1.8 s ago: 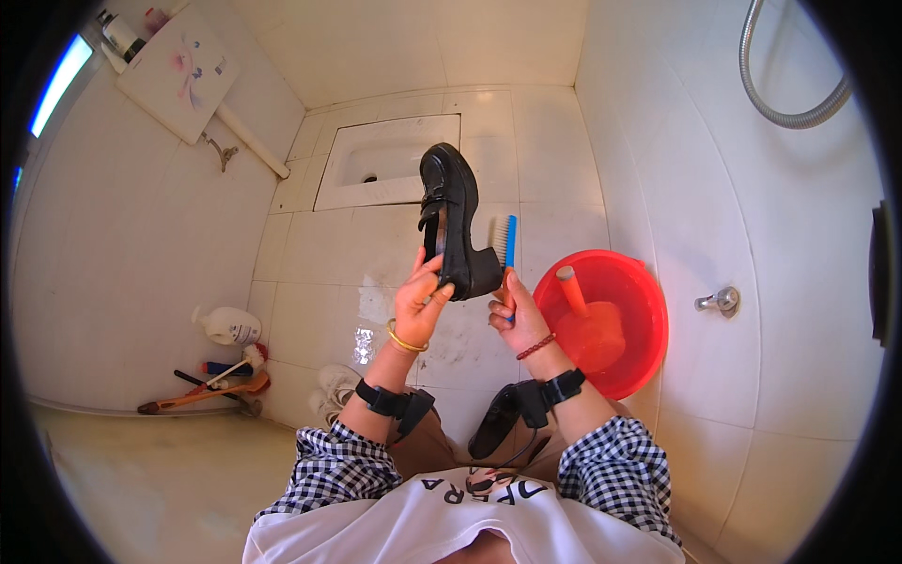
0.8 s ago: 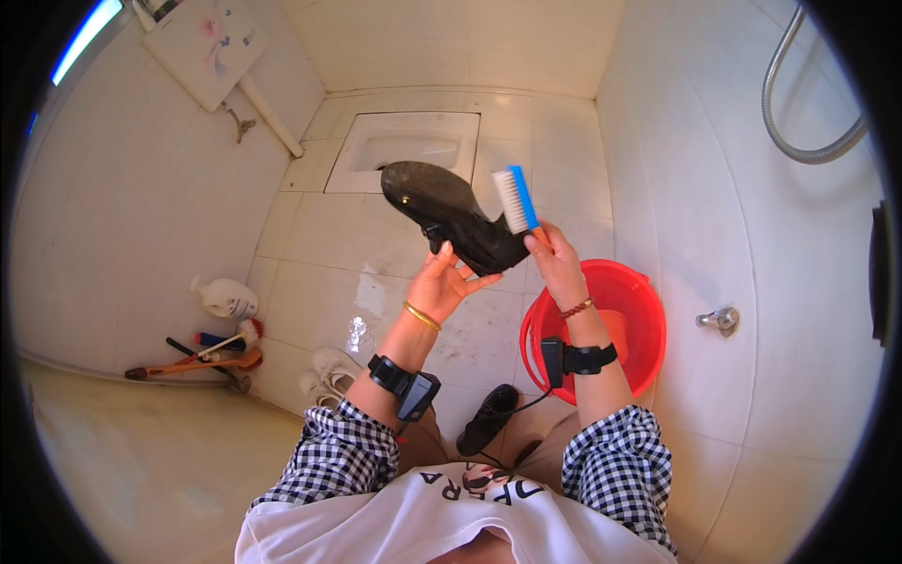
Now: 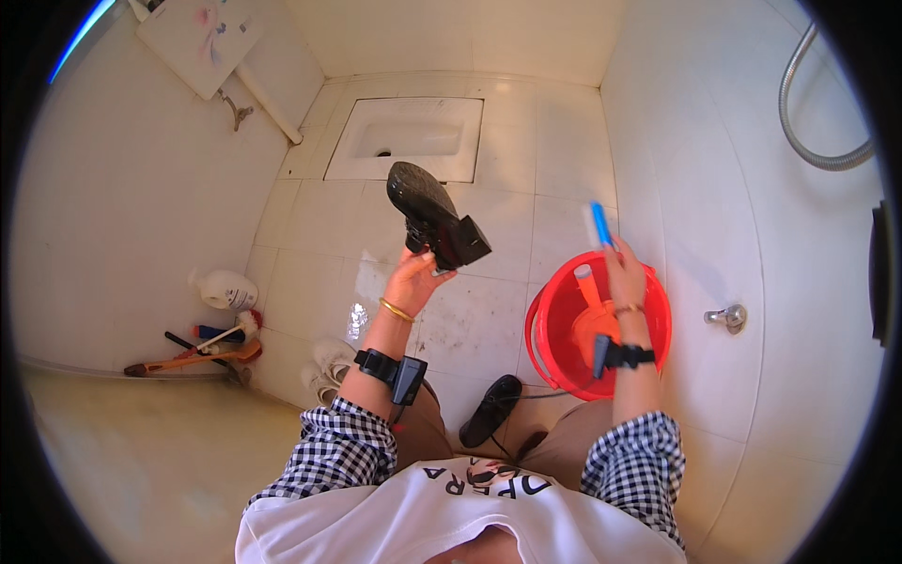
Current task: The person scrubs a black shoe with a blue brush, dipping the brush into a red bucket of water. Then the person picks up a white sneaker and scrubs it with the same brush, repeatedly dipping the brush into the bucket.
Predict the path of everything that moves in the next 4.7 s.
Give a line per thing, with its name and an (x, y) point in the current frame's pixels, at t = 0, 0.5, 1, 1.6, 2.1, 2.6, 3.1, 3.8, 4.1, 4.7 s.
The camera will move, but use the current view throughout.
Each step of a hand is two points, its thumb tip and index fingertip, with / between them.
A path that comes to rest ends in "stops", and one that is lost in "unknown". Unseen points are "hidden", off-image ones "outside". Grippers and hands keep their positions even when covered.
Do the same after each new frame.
black leather loafer: (434, 216) (366, 227) (378, 246) (303, 272) (300, 278) (371, 247) (441, 351) (430, 385) stops
blue scrub brush: (600, 233) (622, 278) (532, 186) (483, 213) (480, 216) (569, 218) (608, 282) (619, 305) (624, 302) (609, 292)
white sneaker: (335, 361) (335, 361) (335, 361) (335, 361) (335, 361) (335, 361) (335, 361) (348, 362) (351, 364) (358, 226)
left hand: (420, 248)/(428, 231) (437, 239)/(444, 235) (441, 254)/(444, 248) (485, 269)/(487, 256) (476, 280)/(467, 272) (398, 238)/(400, 243) (472, 364)/(479, 360) (366, 368)/(365, 372) (348, 366)/(355, 371) (334, 254)/(347, 234)
right hand: (605, 250)/(611, 237) (630, 293)/(633, 277) (541, 212)/(540, 190) (494, 234)/(499, 216) (486, 220)/(485, 207) (582, 237)/(582, 225) (613, 292)/(623, 285) (618, 317)/(625, 308) (622, 317)/(630, 302) (613, 304)/(617, 308)

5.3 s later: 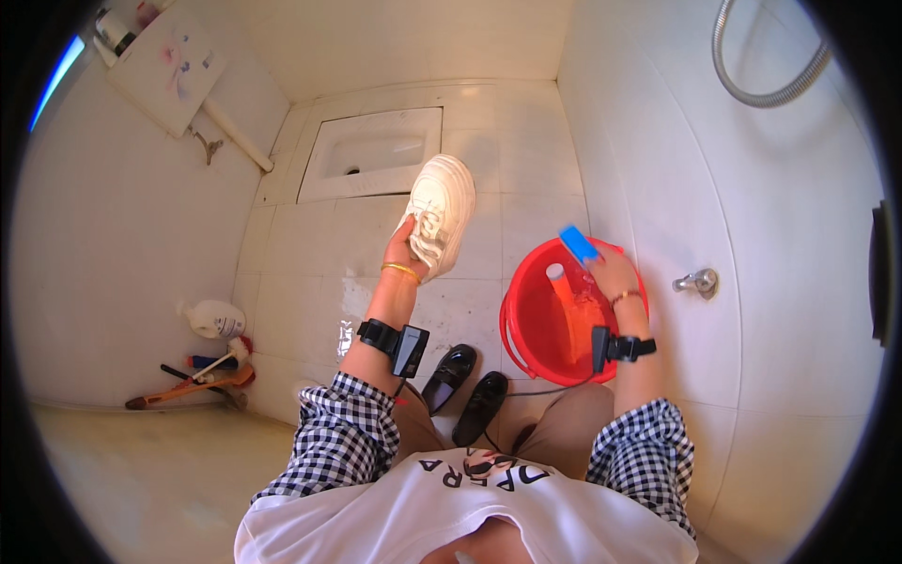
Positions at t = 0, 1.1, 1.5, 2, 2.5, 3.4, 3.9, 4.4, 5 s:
blue scrub brush: (581, 248) (452, 165) (478, 196) (584, 245) (588, 261) (462, 219) (510, 217) (486, 175) (406, 137)
white sneaker: (438, 214) (364, 199) (342, 196) (348, 209) (385, 225) (375, 237) (371, 221) (386, 214) (384, 203)
left hand: (412, 215)/(427, 207) (347, 217)/(361, 194) (330, 217)/(343, 193) (332, 226)/(346, 204) (395, 235)/(392, 226) (409, 260)/(402, 252) (359, 236)/(363, 227) (343, 234)/(365, 221) (350, 232)/(372, 215)
right hand: (587, 260)/(590, 250) (458, 201)/(465, 176) (480, 220)/(489, 196) (585, 261)/(593, 248) (593, 272)/(598, 266) (472, 222)/(466, 205) (518, 223)/(518, 205) (492, 191)/(489, 170) (446, 176)/(443, 148)

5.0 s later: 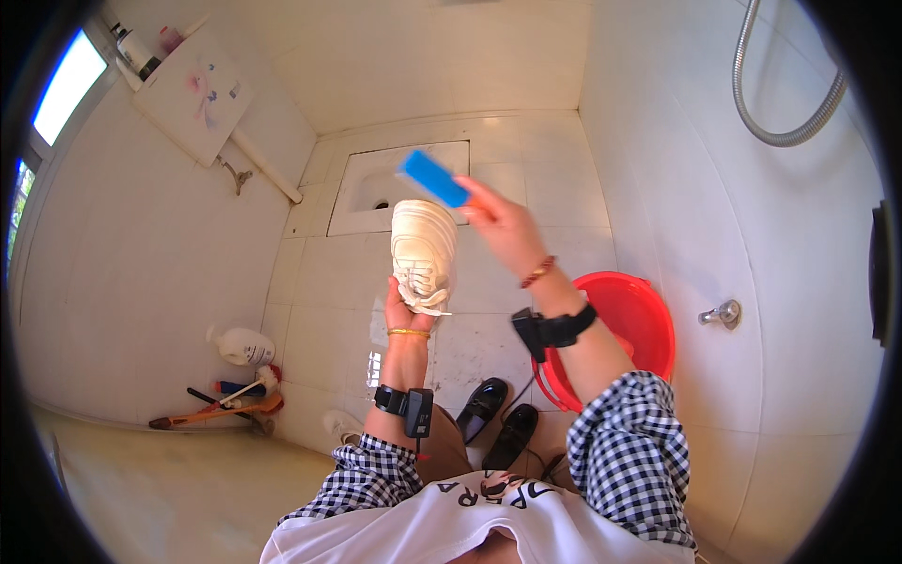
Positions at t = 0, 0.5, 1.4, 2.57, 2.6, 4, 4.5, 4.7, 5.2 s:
blue scrub brush: (441, 185) (618, 327) (490, 224) (452, 264) (468, 259) (625, 330) (442, 257) (547, 238) (512, 204)
white sneaker: (423, 254) (422, 247) (430, 288) (437, 279) (436, 281) (435, 277) (422, 283) (410, 273) (422, 266)
left hand: (388, 274)/(409, 257) (376, 271)/(407, 250) (449, 301)/(442, 307) (461, 303)/(452, 303) (459, 302)/(451, 305) (439, 287)/(443, 278) (460, 288)/(459, 287) (431, 287)/(433, 284) (398, 280)/(412, 266)
right hand: (482, 223)/(478, 195) (629, 327)/(633, 320) (507, 239)/(507, 224) (472, 273)/(465, 250) (481, 268)/(474, 245) (633, 326)/(640, 325) (482, 265)/(479, 249) (554, 241)/(553, 230) (528, 223)/(527, 205)

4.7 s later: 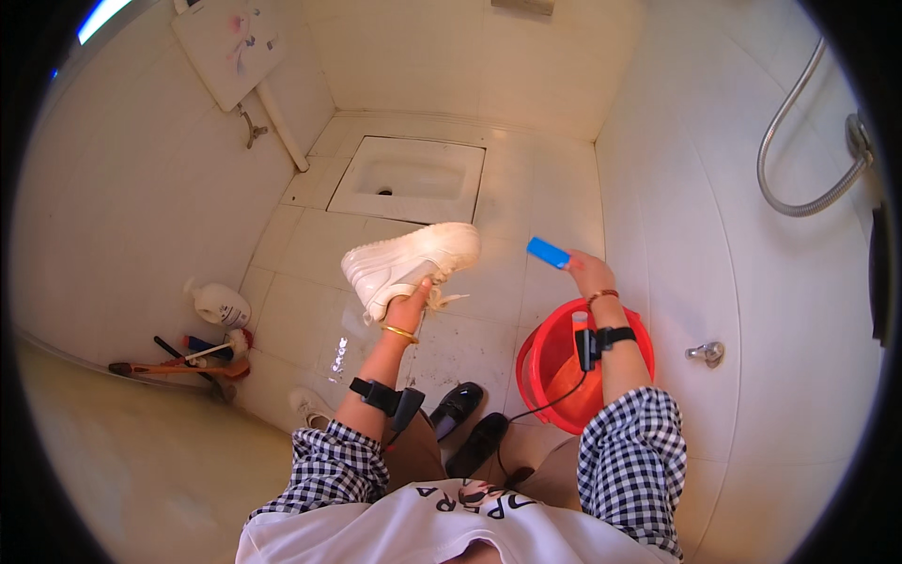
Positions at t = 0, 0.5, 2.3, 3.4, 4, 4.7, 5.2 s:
blue scrub brush: (552, 255) (528, 214) (519, 252) (479, 183) (497, 269) (568, 264) (623, 342)
white sneaker: (409, 264) (422, 259) (404, 240) (413, 230) (431, 201) (462, 221) (429, 182)
left hand: (428, 282)/(429, 279) (396, 268)/(412, 257) (378, 258)/(393, 243) (389, 243)/(407, 222) (399, 228)/(415, 209) (439, 232)/(452, 239) (439, 228)/(445, 233)
right hand: (559, 260)/(559, 249) (540, 237)/(542, 219) (527, 264)/(530, 241) (488, 237)/(495, 210) (515, 265)/(489, 259) (582, 288)/(567, 292) (628, 349)/(633, 345)

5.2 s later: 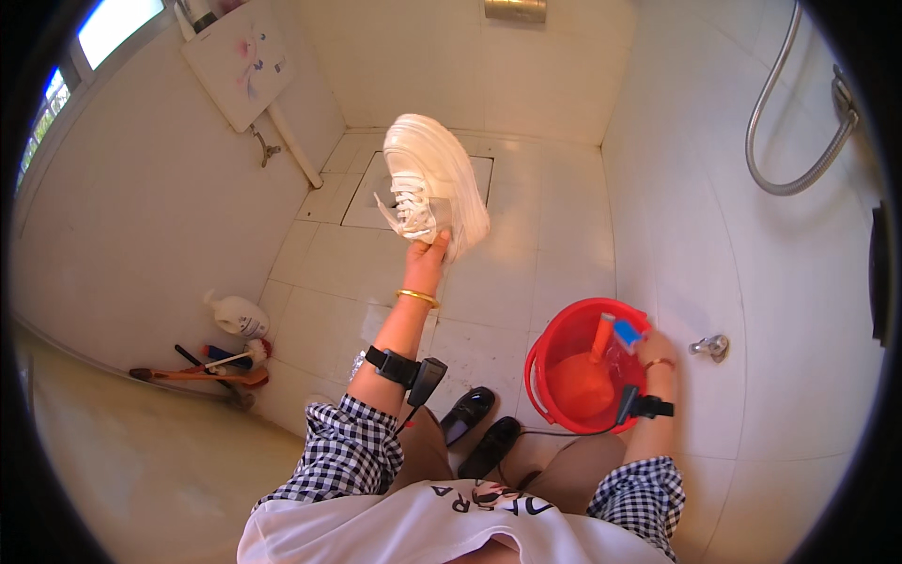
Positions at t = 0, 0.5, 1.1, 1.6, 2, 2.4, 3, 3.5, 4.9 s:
blue scrub brush: (629, 334) (474, 222) (507, 231) (510, 224) (534, 247) (444, 214) (491, 209) (498, 214) (522, 238)
white sneaker: (433, 186) (404, 186) (384, 211) (388, 199) (388, 201) (384, 201) (392, 200) (398, 217) (450, 199)
left hand: (443, 227)/(450, 232) (415, 215)/(425, 210) (384, 232)/(396, 218) (373, 219)/(393, 203) (372, 219)/(389, 202) (415, 214)/(407, 199) (400, 212)/(396, 196) (393, 213)/(406, 203) (477, 246)/(471, 236)
right hand: (634, 340)/(639, 336) (491, 244)/(496, 218) (510, 249)/(515, 224) (513, 246)/(518, 219) (536, 268)/(541, 242) (458, 246)/(466, 207) (513, 241)/(515, 213) (515, 233)/(515, 206) (516, 249)/(506, 259)

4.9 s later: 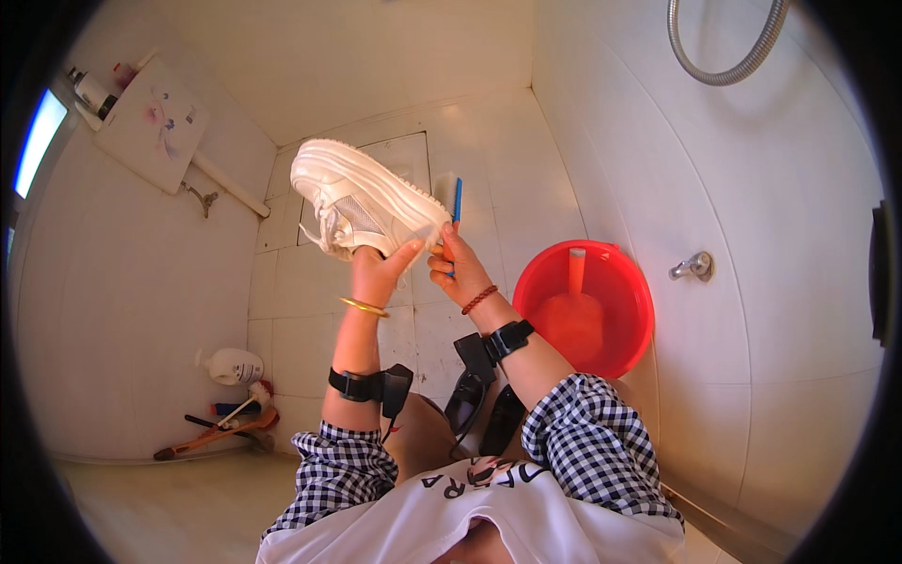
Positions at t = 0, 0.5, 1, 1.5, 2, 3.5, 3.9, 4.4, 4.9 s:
blue scrub brush: (454, 214) (565, 304) (428, 172) (425, 180) (384, 182) (403, 185) (505, 210) (569, 287) (463, 168)
white sneaker: (366, 200) (363, 214) (354, 199) (338, 229) (364, 234) (358, 234) (356, 242) (376, 241) (418, 228)
left hand: (406, 238)/(400, 229) (404, 243)/(399, 232) (411, 241)/(400, 226) (368, 243)/(359, 229) (345, 234)/(360, 223) (319, 243)/(335, 218) (331, 249)/(349, 238) (399, 292)/(390, 272) (427, 280)/(424, 246)
right hand: (450, 228)/(444, 240) (575, 316)/(581, 301) (459, 204)/(455, 176) (451, 210)/(450, 183) (426, 216)/(419, 187) (437, 222)/(434, 189) (522, 230)/(524, 214) (575, 294)/(579, 287) (487, 201)/(489, 177)

